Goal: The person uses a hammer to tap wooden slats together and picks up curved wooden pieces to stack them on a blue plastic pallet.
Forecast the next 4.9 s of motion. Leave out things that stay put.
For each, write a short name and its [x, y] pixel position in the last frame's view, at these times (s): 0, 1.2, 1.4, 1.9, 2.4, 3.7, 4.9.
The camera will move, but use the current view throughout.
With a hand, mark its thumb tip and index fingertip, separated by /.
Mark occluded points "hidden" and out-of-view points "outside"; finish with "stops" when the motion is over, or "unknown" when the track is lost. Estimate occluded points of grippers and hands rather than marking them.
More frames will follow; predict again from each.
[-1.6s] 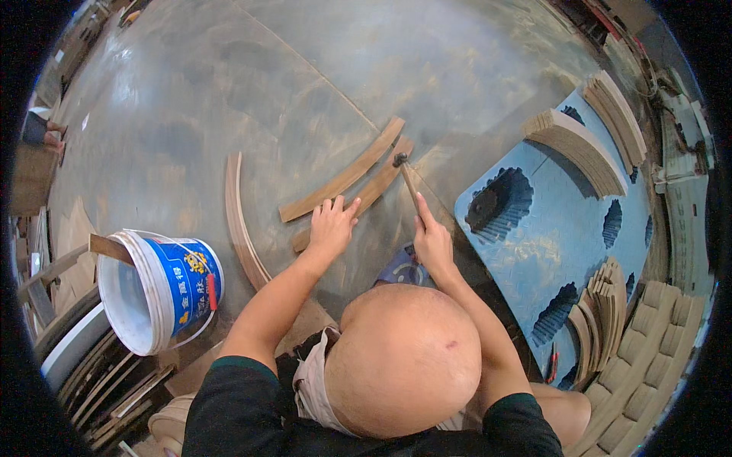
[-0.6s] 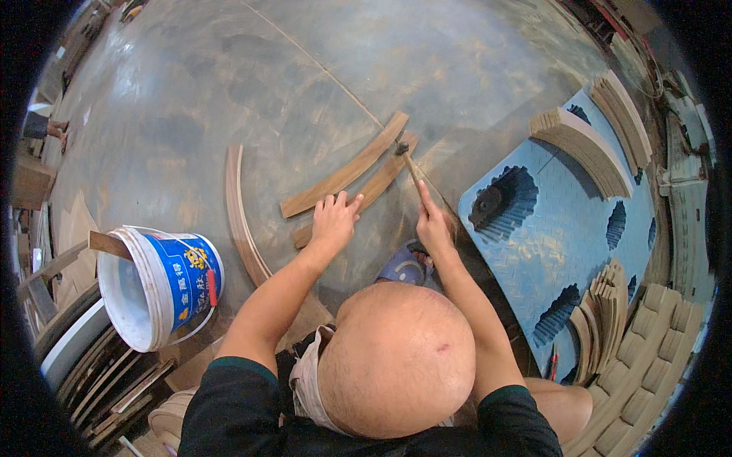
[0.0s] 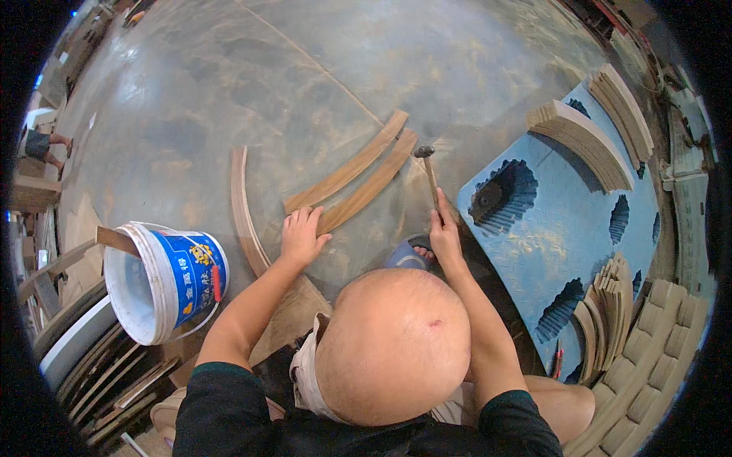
hammer with wooden handle: [431, 177] [393, 193] [394, 189] [392, 189] [398, 187] [429, 190] [456, 150]
curved wooden slat, pale edge: [365, 194] [411, 160] [413, 157] [414, 157] [413, 158] [412, 157] [417, 149]
curved brown wooden slat: [352, 168] [352, 168] [352, 168] [352, 168] [352, 168] [346, 155] [462, 171]
left hand: [326, 235]/[320, 208] [364, 204]/[364, 193] [364, 202]/[364, 192] [363, 203]/[363, 192] [363, 202]/[364, 193] [321, 157]/[321, 143] [383, 189]/[382, 162]
right hand: [433, 212]/[439, 187] [417, 224]/[408, 199] [419, 223]/[410, 199] [419, 222]/[410, 197] [420, 222]/[413, 197] [432, 225]/[437, 201] [448, 195]/[463, 166]

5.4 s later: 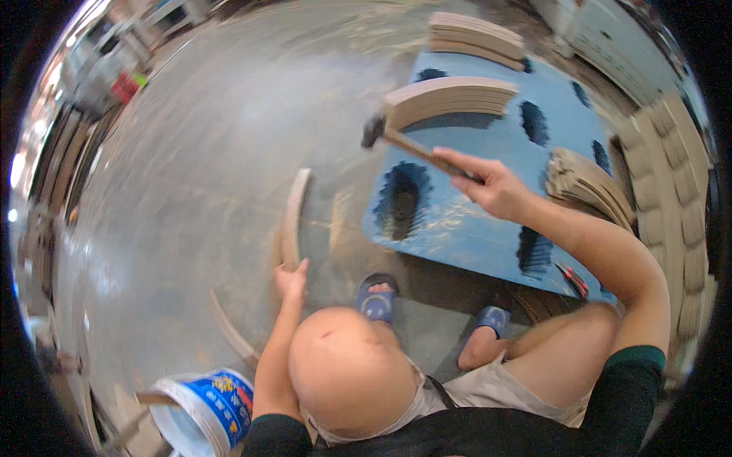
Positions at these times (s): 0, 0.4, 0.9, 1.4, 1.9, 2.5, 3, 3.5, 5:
hammer with wooden handle: [417, 151] [471, 239] [452, 230] [455, 226] [453, 230] [439, 251] [426, 270] [461, 285] [522, 220]
curved wooden slat, pale edge: [292, 219] [347, 111] [454, 70] [450, 77] [456, 79] [438, 79] stops
curved wood-grain slat: hidden hidden hidden hidden hidden [591, 233] [582, 248] [421, 207] [439, 236]
left hand: [298, 261]/[286, 264] [318, 179]/[302, 164] [410, 94]/[399, 77] [401, 98]/[395, 81] [414, 96]/[410, 70] [547, 236]/[554, 223] [547, 216]/[545, 219] [333, 202]/[341, 200] [359, 218]/[365, 215]
right hand: [450, 184]/[433, 152] [496, 266]/[489, 242] [477, 262]/[472, 237] [477, 260]/[475, 232] [475, 264]/[470, 237] [461, 277]/[446, 258] [457, 290]/[443, 271] [506, 287]/[484, 276] [524, 251]/[521, 244]

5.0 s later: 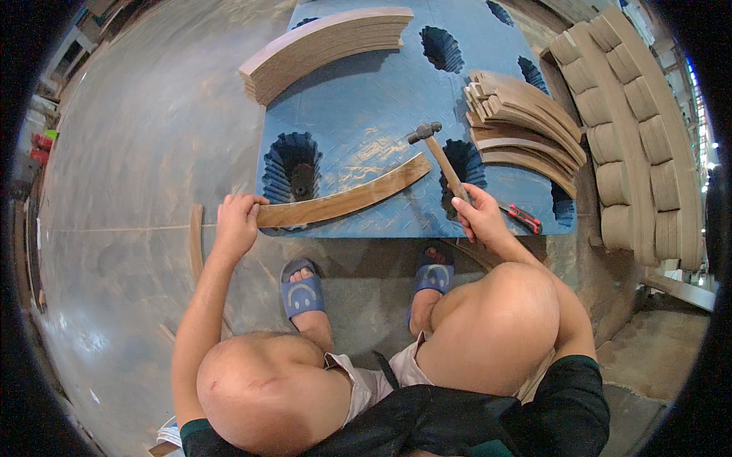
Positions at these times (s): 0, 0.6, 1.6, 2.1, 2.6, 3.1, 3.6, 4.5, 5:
hammer with wooden handle: [443, 162] [443, 176] [452, 164] [412, 189] [377, 219] [435, 165] [435, 167] [445, 157] [383, 198]
left hand: [255, 209]/[262, 203] [313, 227]/[322, 198] stops
right hand: [452, 199]/[449, 189] [454, 211]/[453, 185] [459, 199]/[461, 174] [435, 224]/[429, 196] [415, 242]/[399, 221] [451, 206]/[449, 180] [453, 196]/[440, 195] [457, 189]/[452, 169] [426, 224]/[409, 204]

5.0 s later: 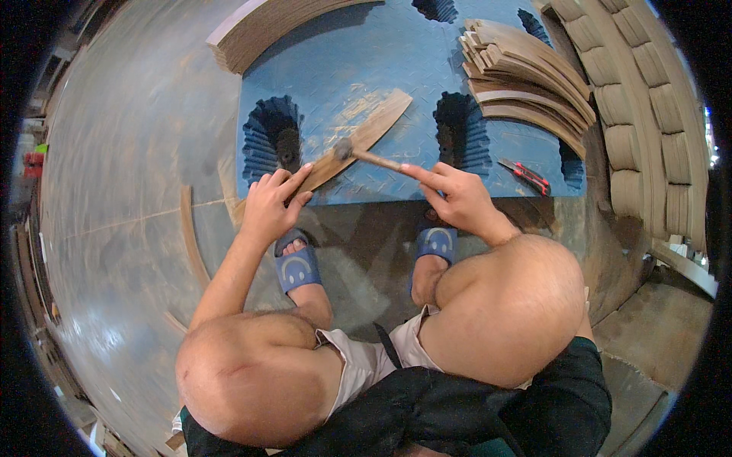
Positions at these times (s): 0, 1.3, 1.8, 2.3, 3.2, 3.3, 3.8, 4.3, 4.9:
hammer with wooden handle: [375, 160] [442, 107] [443, 111] [405, 143] [453, 109] [448, 110] [436, 107] [368, 169] [377, 158]
right hand: [425, 187]/[404, 165] [455, 138]/[447, 122] [455, 139]/[448, 125] [437, 163]/[426, 147] [471, 142]/[468, 121] [466, 139]/[459, 121] [452, 137]/[441, 122] [422, 187]/[401, 174] [423, 187]/[412, 164]

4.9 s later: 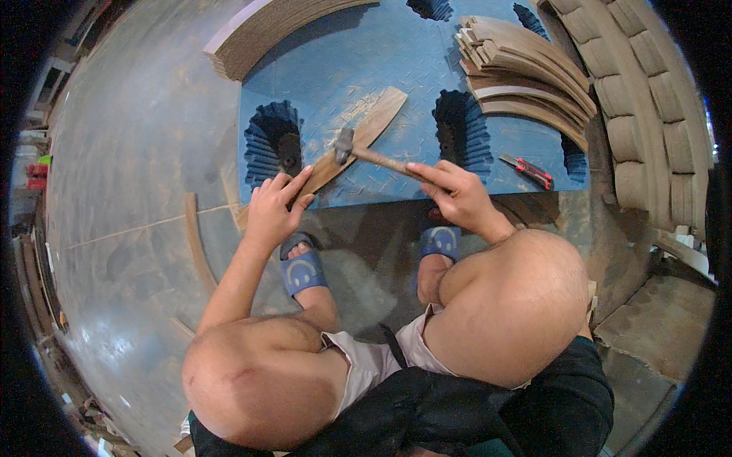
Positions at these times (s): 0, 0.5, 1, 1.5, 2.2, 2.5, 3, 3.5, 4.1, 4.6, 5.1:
hammer with wooden handle: [377, 159] [427, 138] [444, 128] [436, 135] [381, 145] [384, 141] [435, 106] [418, 119] [439, 104] [364, 162] [454, 99]
curved wood-grain slat: [329, 165] [284, 78] [276, 156] [296, 155] [330, 149] [330, 147] [334, 143] [333, 144] [335, 144] [338, 136] [332, 146]
left hand: [309, 198]/[309, 167] [254, 159]/[245, 138] [286, 153]/[293, 157] [276, 176]/[277, 141] [320, 190]/[315, 159] stops
right hand: [425, 186]/[413, 163] [452, 181]/[451, 155] [463, 176]/[464, 151] [459, 182]/[458, 157] [430, 176]/[410, 156] [434, 174]/[416, 153] [456, 133]/[449, 116] [442, 154]/[435, 130] [445, 143]/[442, 122] [423, 183]/[390, 168] [469, 146]/[467, 115]

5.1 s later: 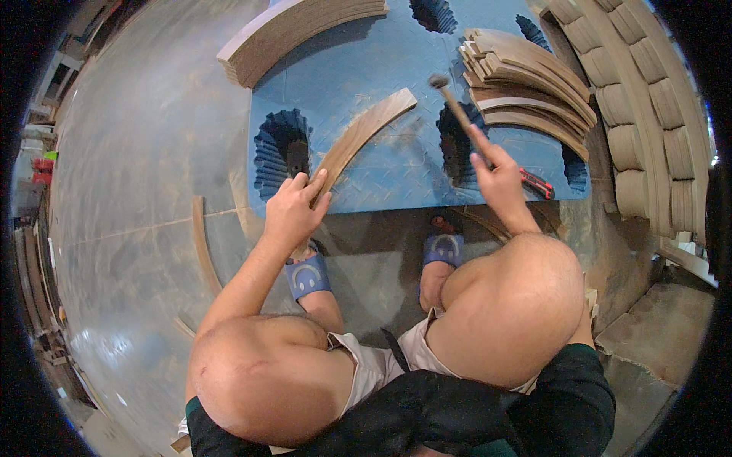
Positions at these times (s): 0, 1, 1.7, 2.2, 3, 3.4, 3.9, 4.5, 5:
hammer with wooden handle: [457, 111] [416, 127] [385, 142] [407, 133] [368, 169] [418, 133] [396, 142] [401, 155] [394, 149]
right hand: [471, 156]/[469, 126] [448, 141]/[437, 128] [430, 176]/[412, 151] [438, 166]/[431, 140] [424, 189]/[397, 175] [450, 173]/[438, 149] [437, 176]/[421, 153] [440, 164]/[426, 156] [434, 176]/[422, 153]

